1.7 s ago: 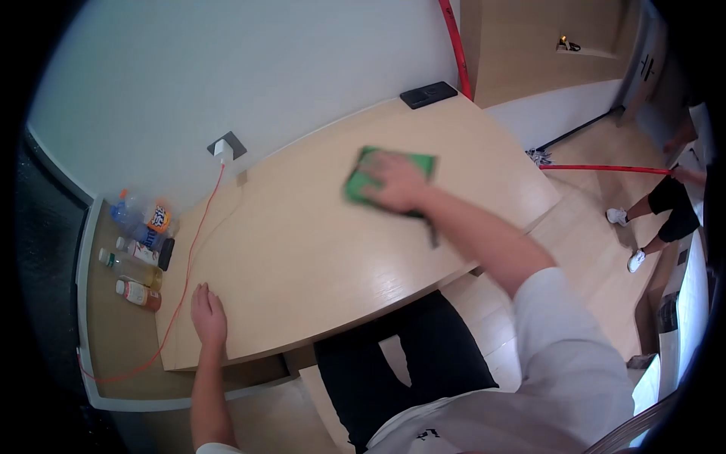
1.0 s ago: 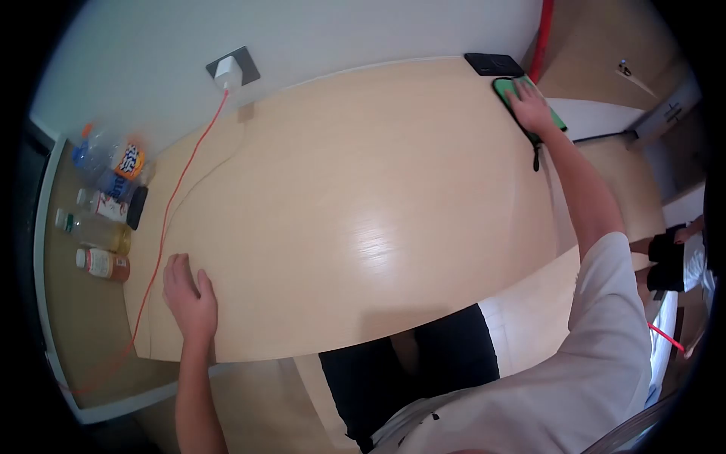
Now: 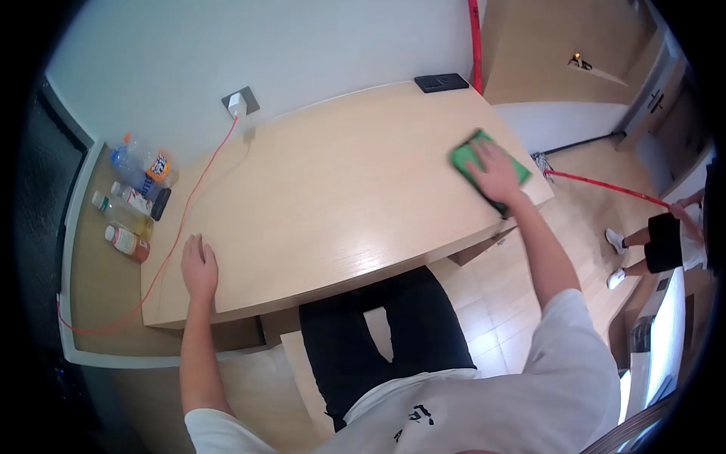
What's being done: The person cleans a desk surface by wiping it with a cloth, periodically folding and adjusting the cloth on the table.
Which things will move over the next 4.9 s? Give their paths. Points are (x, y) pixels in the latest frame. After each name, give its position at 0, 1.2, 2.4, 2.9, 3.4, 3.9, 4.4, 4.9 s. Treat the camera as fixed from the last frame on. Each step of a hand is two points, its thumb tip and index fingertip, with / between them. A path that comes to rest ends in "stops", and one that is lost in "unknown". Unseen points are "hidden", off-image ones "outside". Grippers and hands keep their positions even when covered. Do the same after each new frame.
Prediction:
green cloth with black trim: (489, 170) (504, 144) (475, 140) (267, 152) (226, 225) (424, 184) (469, 195) (222, 282)
left hand: (206, 248)/(198, 237) (213, 258)/(195, 242) (196, 253)/(189, 248) (198, 255)/(183, 246) (193, 250)/(180, 241) (196, 253)/(188, 248) (194, 252)/(187, 250) (165, 260)/(178, 247)
right hand: (467, 164)/(473, 142) (484, 131)/(497, 117) (448, 130)/(461, 112) (243, 157)/(248, 135) (205, 243)/(201, 217) (400, 191)/(399, 164) (442, 196)/(446, 165) (205, 308)/(193, 282)

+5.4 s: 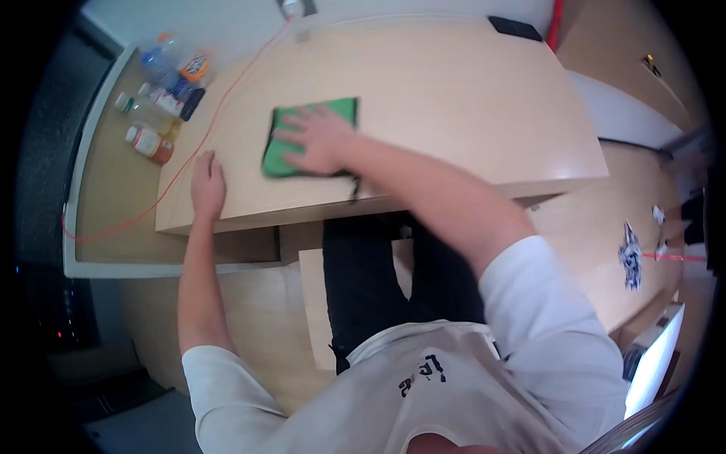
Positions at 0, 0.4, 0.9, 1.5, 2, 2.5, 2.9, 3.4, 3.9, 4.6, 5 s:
green cloth with black trim: (311, 137) (580, 137) (511, 94) (434, 67) (314, 62) (368, 168) (430, 167) (432, 213) (404, 148) (397, 144) (304, 108)
left hand: (215, 165)/(210, 154) (219, 163)/(211, 152) (220, 164)/(212, 154) (230, 162)/(211, 156) (227, 162)/(211, 153) (221, 163)/(215, 156) (388, 219)/(391, 184) (377, 241)/(381, 228) (342, 127)/(333, 123) (424, 160)/(417, 118) (325, 110)/(308, 84)
right hand: (284, 159)/(279, 131) (562, 122)/(571, 103) (485, 80)/(498, 62) (412, 66)/(410, 42) (292, 76)/(284, 56) (349, 217)/(325, 178) (471, 198)/(482, 158) (488, 230)/(490, 215) (464, 111)/(472, 113) (491, 106)/(489, 117) (495, 104)/(490, 124)

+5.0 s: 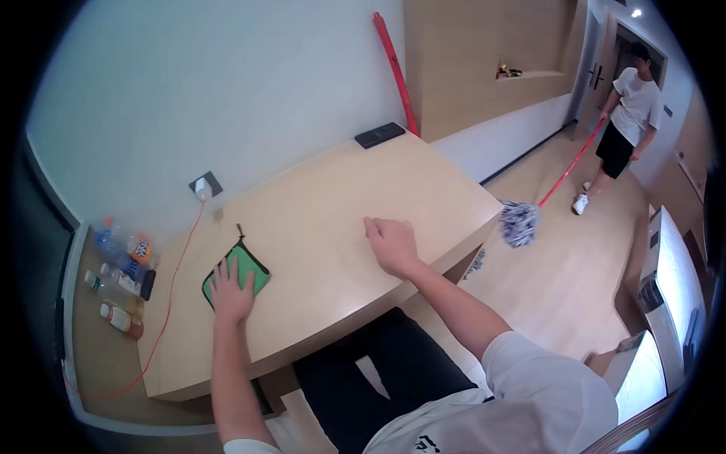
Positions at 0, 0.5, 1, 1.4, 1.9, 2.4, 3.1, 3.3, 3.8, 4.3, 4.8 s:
green cloth with black trim: (236, 279) (237, 320) (239, 315) (240, 316) (230, 291) (208, 239) (217, 286) (222, 299) (227, 306) (235, 332) (235, 332)
left hand: (252, 276)/(233, 258) (246, 302)/(221, 288) (253, 318)/(235, 292) (256, 317)/(245, 295) (248, 286)/(229, 261) (224, 226)/(206, 218) (232, 279)/(215, 263) (236, 289)/(220, 275) (247, 331)/(230, 317) (252, 378)/(232, 360) (234, 377)/(228, 367)
right hand: (368, 223)/(374, 238) (372, 223)/(376, 235) (368, 232)/(374, 237) (362, 244)/(368, 237) (358, 243)/(365, 237) (356, 244)/(361, 232) (372, 251)/(373, 246) (371, 249)/(369, 239) (370, 255)/(369, 248) (372, 255)/(373, 251) (372, 313)/(370, 283)

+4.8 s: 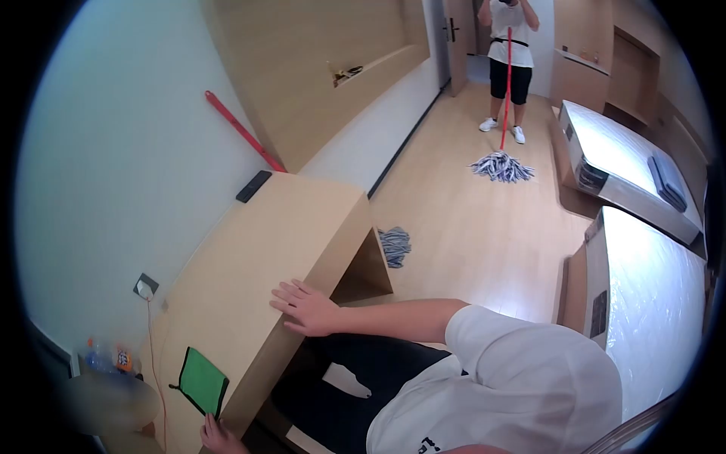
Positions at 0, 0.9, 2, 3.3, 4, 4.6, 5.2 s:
green cloth with black trim: (203, 381) (204, 384) (260, 315) (243, 317) (243, 322) (291, 223) (239, 273)
left hand: (218, 419)/(209, 412) (220, 426)/(210, 418) (222, 334)/(217, 325) (212, 330)/(207, 325) (208, 354)/(200, 351) (219, 363)/(209, 357) (189, 372)/(179, 363)
right hand: (288, 324)/(272, 301) (244, 390)/(215, 372) (272, 271)/(264, 266) (237, 289)/(234, 283) (242, 336)/(229, 338) (274, 234)/(267, 219) (227, 283)/(218, 275)

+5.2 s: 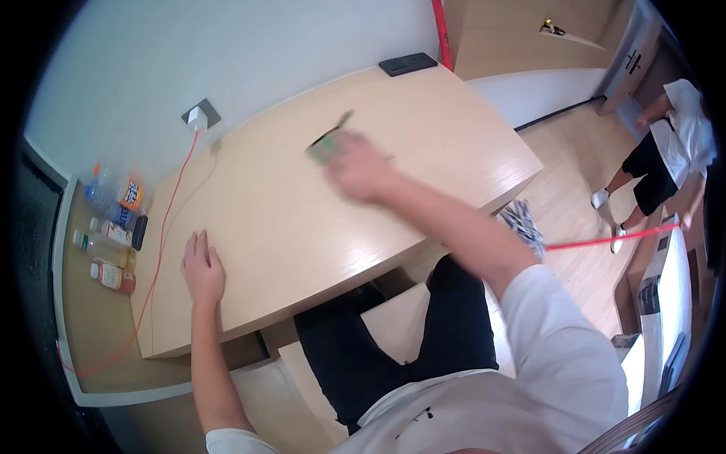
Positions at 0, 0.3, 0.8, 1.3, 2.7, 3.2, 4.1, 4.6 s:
green cloth with black trim: (346, 159) (258, 241) (454, 95) (463, 98) (446, 90) (407, 135) (350, 225) (354, 271)
left hand: (210, 250)/(202, 233) (209, 252)/(201, 234) (208, 252)/(201, 234) (211, 252)/(201, 235) (209, 254)/(200, 236) (209, 252)/(200, 235) (339, 231)/(324, 203) (304, 305)/(294, 298)
right hand: (329, 168)/(318, 148) (245, 258)/(235, 241) (443, 90)/(442, 78) (452, 92)/(452, 80) (435, 87)/(431, 74) (397, 140)/(381, 126) (378, 210)/(378, 200) (419, 243)/(403, 204)

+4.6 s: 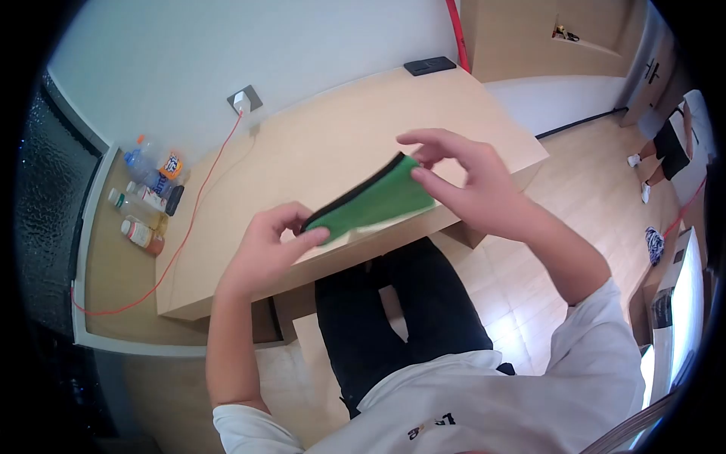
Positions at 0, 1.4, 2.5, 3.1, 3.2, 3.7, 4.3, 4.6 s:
green cloth with black trim: (369, 201) (338, 179) (322, 169) (496, 131) (500, 130) (312, 127) (325, 149) (403, 165)
left hand: (324, 235)/(316, 233) (259, 225)/(249, 214) (348, 277)/(353, 232) (277, 203)/(280, 181) (247, 202)/(242, 189) (228, 198)/(216, 188) stops
right hand: (419, 173)/(406, 144) (309, 181)/(308, 159) (295, 181)/(293, 148) (479, 126)/(483, 109) (484, 125)/(489, 109) (291, 132)/(294, 117) (304, 159)/(304, 140) (386, 173)/(380, 146)

